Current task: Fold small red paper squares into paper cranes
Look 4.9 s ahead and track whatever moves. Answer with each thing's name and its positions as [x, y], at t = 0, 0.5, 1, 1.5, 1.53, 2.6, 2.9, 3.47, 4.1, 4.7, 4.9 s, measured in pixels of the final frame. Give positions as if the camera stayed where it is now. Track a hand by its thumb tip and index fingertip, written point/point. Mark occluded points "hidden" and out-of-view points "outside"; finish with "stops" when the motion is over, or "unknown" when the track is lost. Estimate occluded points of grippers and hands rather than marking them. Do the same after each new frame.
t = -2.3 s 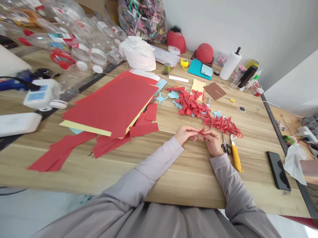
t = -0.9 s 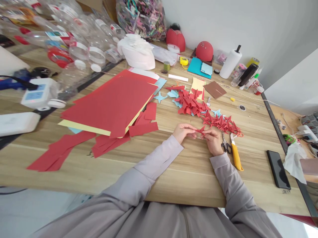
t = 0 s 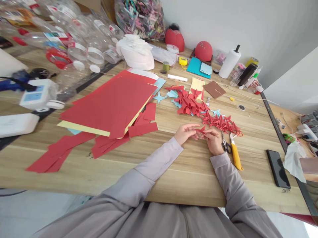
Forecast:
small red folded paper star: [202, 131] [200, 133] stops
left hand: [199, 133]/[201, 127] [202, 134]/[200, 134] [200, 138]/[194, 133] [200, 138]/[193, 131] [200, 138]/[193, 131] [200, 134]/[194, 128] [201, 133]/[194, 128] [199, 129]/[195, 127] [202, 131]/[200, 133] stops
right hand: [204, 133]/[204, 132] [200, 136]/[200, 135] [199, 137]/[202, 134] [200, 136]/[201, 134] [200, 135]/[201, 134] [200, 133]/[199, 136] [199, 134]/[200, 136] [201, 133]/[201, 135] [198, 134]/[199, 136] stops

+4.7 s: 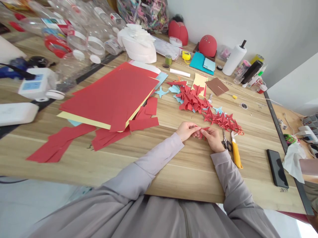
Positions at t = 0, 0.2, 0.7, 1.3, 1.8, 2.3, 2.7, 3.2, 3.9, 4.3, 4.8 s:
left hand: [203, 127]/[200, 132] [203, 127]/[200, 132] [202, 126]/[200, 132] [204, 128]/[200, 131] [202, 129]/[199, 130] [203, 128]/[200, 130] [202, 127]/[199, 131] [199, 121]/[199, 126] [202, 127]/[200, 132] [202, 125]/[199, 132] [199, 121]/[197, 127]

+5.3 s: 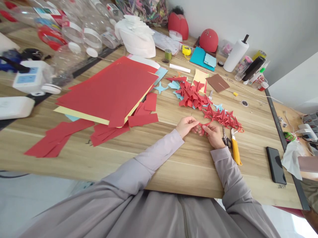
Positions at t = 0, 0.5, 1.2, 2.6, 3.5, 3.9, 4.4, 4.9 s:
left hand: [202, 122]/[197, 124] [202, 123]/[198, 126] [203, 127]/[199, 129] [203, 130]/[201, 123] [202, 127]/[201, 120] [203, 130]/[202, 123] [203, 129]/[201, 122] [200, 125]/[199, 119]
right hand: [203, 126]/[201, 128] [202, 126]/[201, 130] [202, 128]/[201, 132] [201, 127]/[202, 134] [207, 123]/[203, 132] [201, 126]/[201, 135] [203, 125]/[204, 136] [208, 122]/[205, 133]

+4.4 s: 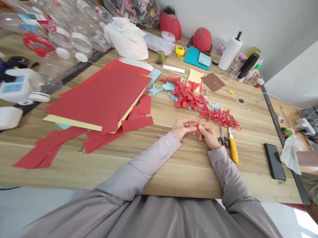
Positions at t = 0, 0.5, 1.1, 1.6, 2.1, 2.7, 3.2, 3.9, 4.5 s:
small red folded paper star: [198, 129] [197, 125] [193, 122] [193, 122] [194, 122] [194, 124] [195, 124] [196, 126] [197, 124]
left hand: [198, 129]/[197, 123] [196, 126]/[195, 119] [192, 122]/[189, 118] [192, 121]/[191, 119] [193, 122]/[190, 120] [192, 123]/[192, 121] [192, 124]/[192, 121] [196, 126]/[194, 122] [197, 126]/[198, 126]
right hand: [199, 126]/[200, 136] [204, 122]/[202, 134] [198, 129]/[199, 124] [197, 132]/[199, 125] [201, 127]/[199, 127] [201, 127]/[200, 125] [201, 128]/[200, 125] [202, 125]/[201, 127] [199, 127]/[197, 127]

